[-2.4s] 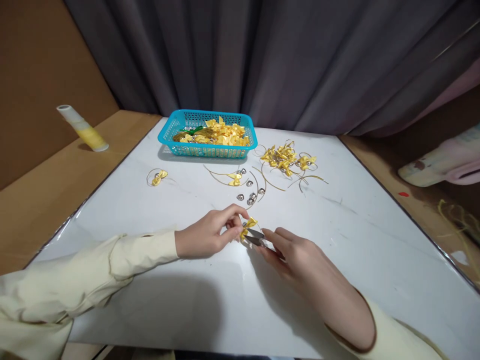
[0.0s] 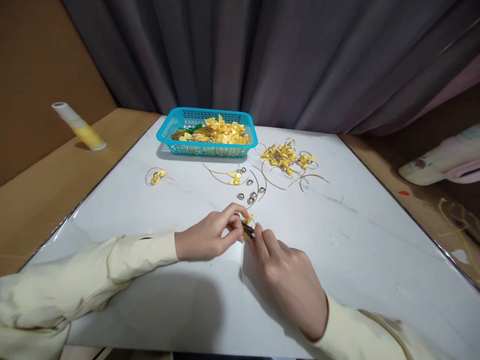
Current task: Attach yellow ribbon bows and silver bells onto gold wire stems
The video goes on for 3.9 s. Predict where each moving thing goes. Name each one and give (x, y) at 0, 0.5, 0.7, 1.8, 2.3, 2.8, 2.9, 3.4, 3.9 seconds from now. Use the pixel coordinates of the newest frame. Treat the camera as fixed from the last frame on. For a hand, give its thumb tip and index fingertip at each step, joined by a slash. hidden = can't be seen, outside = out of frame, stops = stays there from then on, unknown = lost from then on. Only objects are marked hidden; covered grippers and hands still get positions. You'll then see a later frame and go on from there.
yellow bow with bell on gold wire loop: (247, 224) (247, 226) (246, 226) (246, 225) (245, 225) (244, 219) stops
left hand: (242, 231)/(250, 221) (241, 231)/(248, 220) (241, 230)/(249, 221) (241, 229)/(248, 222) (241, 229)/(248, 221) (239, 226)/(243, 221) (239, 225)/(242, 220) (239, 227)/(240, 224) (238, 227)/(240, 224)

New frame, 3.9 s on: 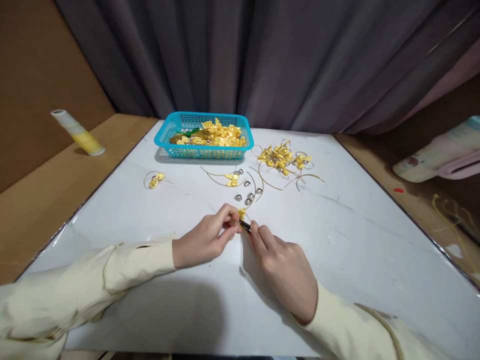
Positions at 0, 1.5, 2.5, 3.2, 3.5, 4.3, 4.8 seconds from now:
thread snips with pink handles: (248, 229) (248, 226) hidden hidden hidden (321, 226) (321, 226)
yellow bow with bell on gold wire loop: (241, 217) (241, 227) (242, 229) (234, 215) (247, 205) (283, 167) hidden
left hand: (238, 228)/(239, 225) (240, 229)/(237, 227) (239, 223)/(232, 218) (241, 206)/(236, 209) (244, 216)/(243, 201) (207, 160)/(216, 153) (103, 13)/(163, 41)
right hand: (267, 240)/(253, 221) (261, 237)/(251, 219) (282, 214)/(289, 221) (248, 202)/(252, 201) (246, 196)/(261, 192) (291, 148)/(275, 158) (305, 132)/(299, 135)

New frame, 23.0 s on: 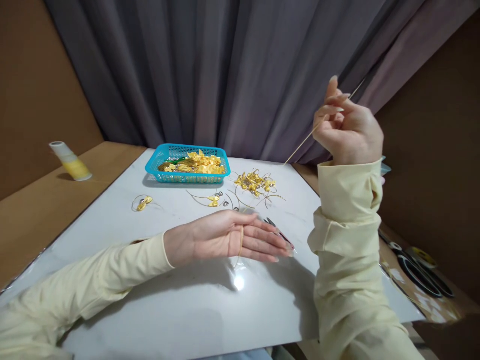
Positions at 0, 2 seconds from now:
long gold wire stem: (319, 125) (248, 276)
right hand: (335, 95)/(343, 121) (265, 215)/(259, 216)

